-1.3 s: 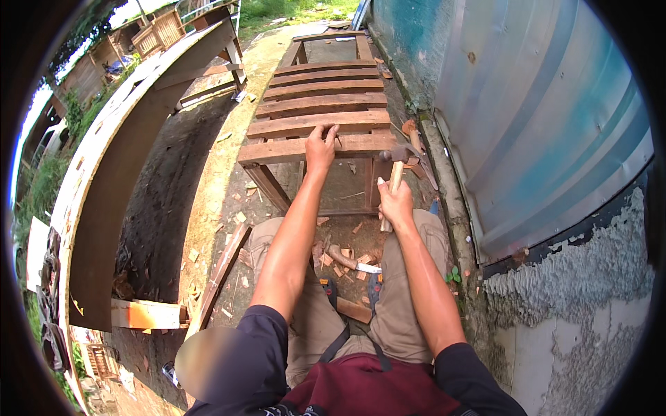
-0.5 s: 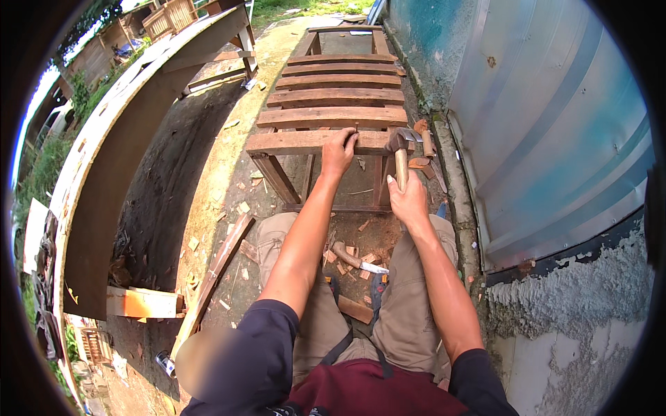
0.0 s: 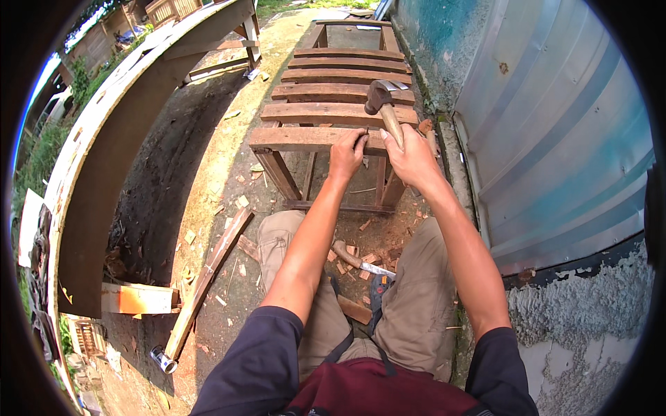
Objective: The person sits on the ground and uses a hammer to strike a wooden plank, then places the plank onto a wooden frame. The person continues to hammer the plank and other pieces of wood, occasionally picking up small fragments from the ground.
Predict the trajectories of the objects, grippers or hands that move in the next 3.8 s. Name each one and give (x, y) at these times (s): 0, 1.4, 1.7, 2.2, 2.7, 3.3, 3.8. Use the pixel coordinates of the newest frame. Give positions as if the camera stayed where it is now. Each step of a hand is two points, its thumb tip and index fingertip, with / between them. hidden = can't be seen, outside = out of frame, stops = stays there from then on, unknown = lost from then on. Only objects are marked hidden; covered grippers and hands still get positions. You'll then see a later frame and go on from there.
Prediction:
claw hammer with wooden handle: (389, 118) (361, 249) (323, 253) (320, 259) (324, 247) (346, 271) (351, 278)
weathered wooden plank with white paint patch: (352, 309) (352, 309) (352, 309) (352, 309) (352, 309) (352, 309) (298, 280)
left hand: (366, 137)/(364, 131) (220, 224)/(221, 218) (61, 245)/(59, 241) (52, 256)/(47, 254) (314, 292)/(294, 277) (301, 289)/(289, 293) (313, 271)/(294, 280)
right hand: (385, 133)/(396, 141) (369, 260)/(374, 247) (335, 267)/(341, 252) (334, 272)/(338, 257) (338, 252)/(339, 251) (352, 281)/(356, 273) (355, 278)/(367, 274)

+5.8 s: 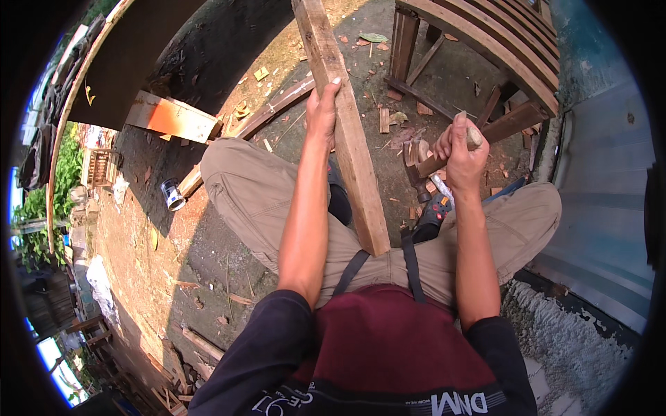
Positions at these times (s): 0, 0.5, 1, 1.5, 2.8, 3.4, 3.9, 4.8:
claw hammer with wooden handle: (433, 164) (419, 214) (406, 186) (398, 203) (435, 228) (417, 160) (436, 113) (413, 172)
weathered wooden plank with white paint patch: (346, 120) (352, 131) (353, 130) (349, 132) (374, 150) (357, 140) (363, 129) (350, 127)
left hand: (336, 81)/(341, 84) (346, 85)/(351, 85) (350, 88)/(355, 87) (341, 92)/(346, 94) (392, 91)/(381, 89) (359, 92)/(363, 96) (369, 88)/(377, 88) (334, 84)/(365, 91)
right hand: (460, 114)/(452, 141) (456, 130)/(449, 172) (434, 97)/(426, 129) (431, 221)/(427, 233) (448, 200)/(433, 220) (397, 147)/(396, 169) (422, 79)/(422, 115) (387, 169)/(389, 183)

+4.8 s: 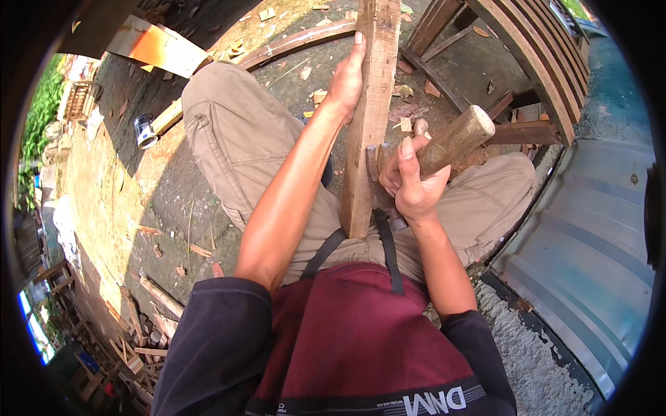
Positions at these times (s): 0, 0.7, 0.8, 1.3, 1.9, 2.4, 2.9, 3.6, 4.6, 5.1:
claw hammer with wooden handle: (429, 158) (439, 166) (432, 178) (432, 159) (428, 165) (479, 126) (434, 181) (423, 185) (405, 224) (417, 197)
weathered wooden plank with white paint patch: (375, 88) (389, 91) (384, 90) (379, 87) (381, 90) (403, 92) (380, 90) (361, 85) (352, 74) (337, 88)
left hand: (356, 37)/(386, 54) (376, 36)/(404, 58) (373, 37)/(400, 57) (359, 34)/(399, 59) (358, 33)/(401, 61) (383, 35)/(416, 62) (364, 38)/(391, 56) (341, 38)/(370, 54) (339, 37)/(359, 55) (314, 38)/(345, 58)
right hand: (401, 147)/(398, 162) (417, 141)/(421, 171) (409, 157)/(413, 183) (398, 151)/(402, 172) (391, 148)/(398, 176) (472, 83)/(480, 114) (410, 164)/(417, 192) (395, 170)/(397, 178) (413, 242)/(408, 230) (408, 216)/(400, 212)

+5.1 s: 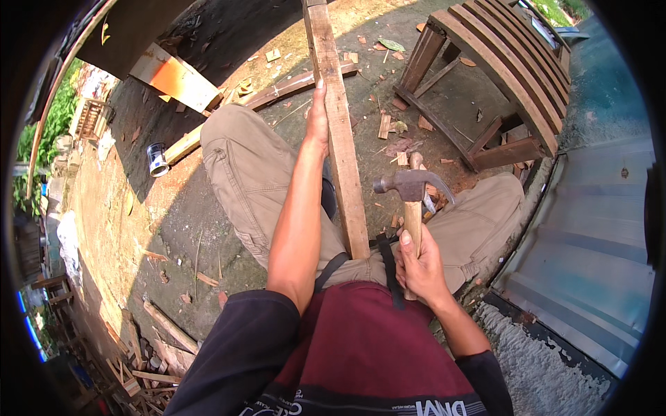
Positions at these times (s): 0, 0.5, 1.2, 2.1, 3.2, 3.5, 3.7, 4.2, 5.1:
claw hammer with wooden handle: (412, 216) (412, 214) (449, 145) (440, 83) (434, 124) (443, 128) (441, 129) (415, 138) (378, 155)
weathered wooden plank with white paint patch: (339, 125) (344, 95) (351, 80) (370, 92) (387, 115) (399, 111) (395, 115) (344, 104) (331, 103)
left hand: (319, 79)/(346, 97) (322, 58)/(351, 74) (322, 71)/(367, 81) (338, 90)/(381, 104) (362, 107)/(376, 112) (368, 113)/(377, 113) (356, 70)/(376, 64) (316, 6)/(362, 11) (284, 6)/(340, 6)
right hand: (405, 233)/(398, 232) (394, 224)/(403, 211) (431, 162)/(429, 162) (432, 109)/(429, 99) (401, 119)/(429, 102) (409, 117)/(430, 105) (407, 116)/(427, 105) (405, 131)/(418, 122) (366, 145)/(377, 130)

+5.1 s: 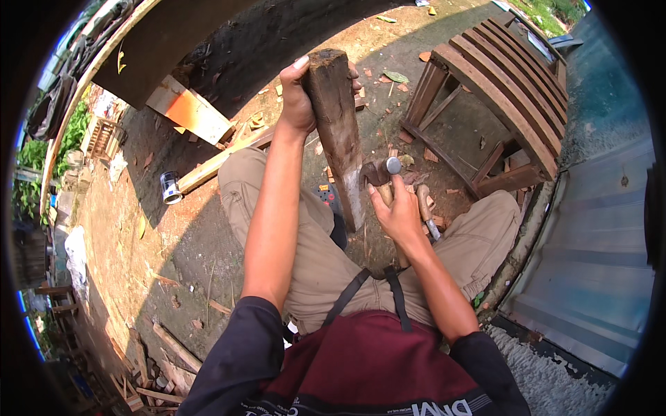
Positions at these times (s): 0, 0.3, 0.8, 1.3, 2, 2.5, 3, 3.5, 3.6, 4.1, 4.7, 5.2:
claw hammer with wooden handle: (386, 196) (399, 157) (392, 159) (390, 163) (394, 165) (385, 181) (387, 187) (407, 175) (411, 170) (416, 226) (400, 204) (391, 196)
weathered wooden plank with white paint patch: (342, 151) (343, 147) (339, 150) (338, 149) (340, 149) (342, 151) (329, 147) (338, 153) (335, 151) (317, 145) (330, 134) (337, 131)
left hand: (296, 56)/(348, 53) (301, 58)/(351, 55) (297, 61)/(347, 58) (292, 60)/(346, 57) (297, 61)/(353, 58) (295, 59)/(349, 58) (270, 61)/(324, 57) (282, 62)/(348, 64) (271, 62)/(338, 60) (230, 71)/(292, 59) (289, 49)/(277, 55) (297, 50)/(297, 50)
right hand: (375, 186)/(385, 171) (384, 146)/(394, 142) (377, 143)/(387, 141) (373, 153)/(385, 146) (377, 155)/(390, 143) (368, 176)/(381, 163) (375, 179)/(384, 170) (391, 174)/(402, 162) (397, 169)/(409, 160) (409, 236)/(413, 234) (393, 206)/(394, 205) (383, 200)/(387, 187)

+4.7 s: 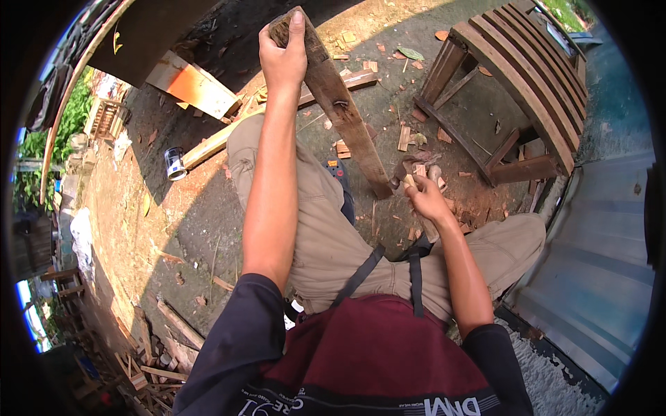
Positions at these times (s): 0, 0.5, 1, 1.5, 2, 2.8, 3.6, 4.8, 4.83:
claw hammer with wooden handle: (411, 185) (403, 177) (405, 173) (407, 164) (422, 157) (402, 154) (440, 123) (402, 140) (405, 137)
weathered wooden plank with white paint patch: (341, 109) (349, 106) (353, 114) (346, 115) (342, 113) (352, 110) (356, 105) (353, 111) (353, 110)
left hand: (298, 18)/(285, 26) (307, 20)/(306, 21) (273, 32)/(329, 28) (275, 35)/(322, 32) (270, 32)/(313, 31) (296, 24)/(335, 28) (300, 21)/(340, 26) (298, 23)/(336, 29) (294, 24)/(332, 29)
right hand: (404, 187)/(405, 186) (395, 181)/(400, 167) (395, 173)/(400, 162) (403, 153)/(397, 162) (410, 150)/(410, 152) (395, 159)/(404, 152) (418, 130)/(427, 120) (402, 142)/(414, 130) (404, 143)/(416, 131)

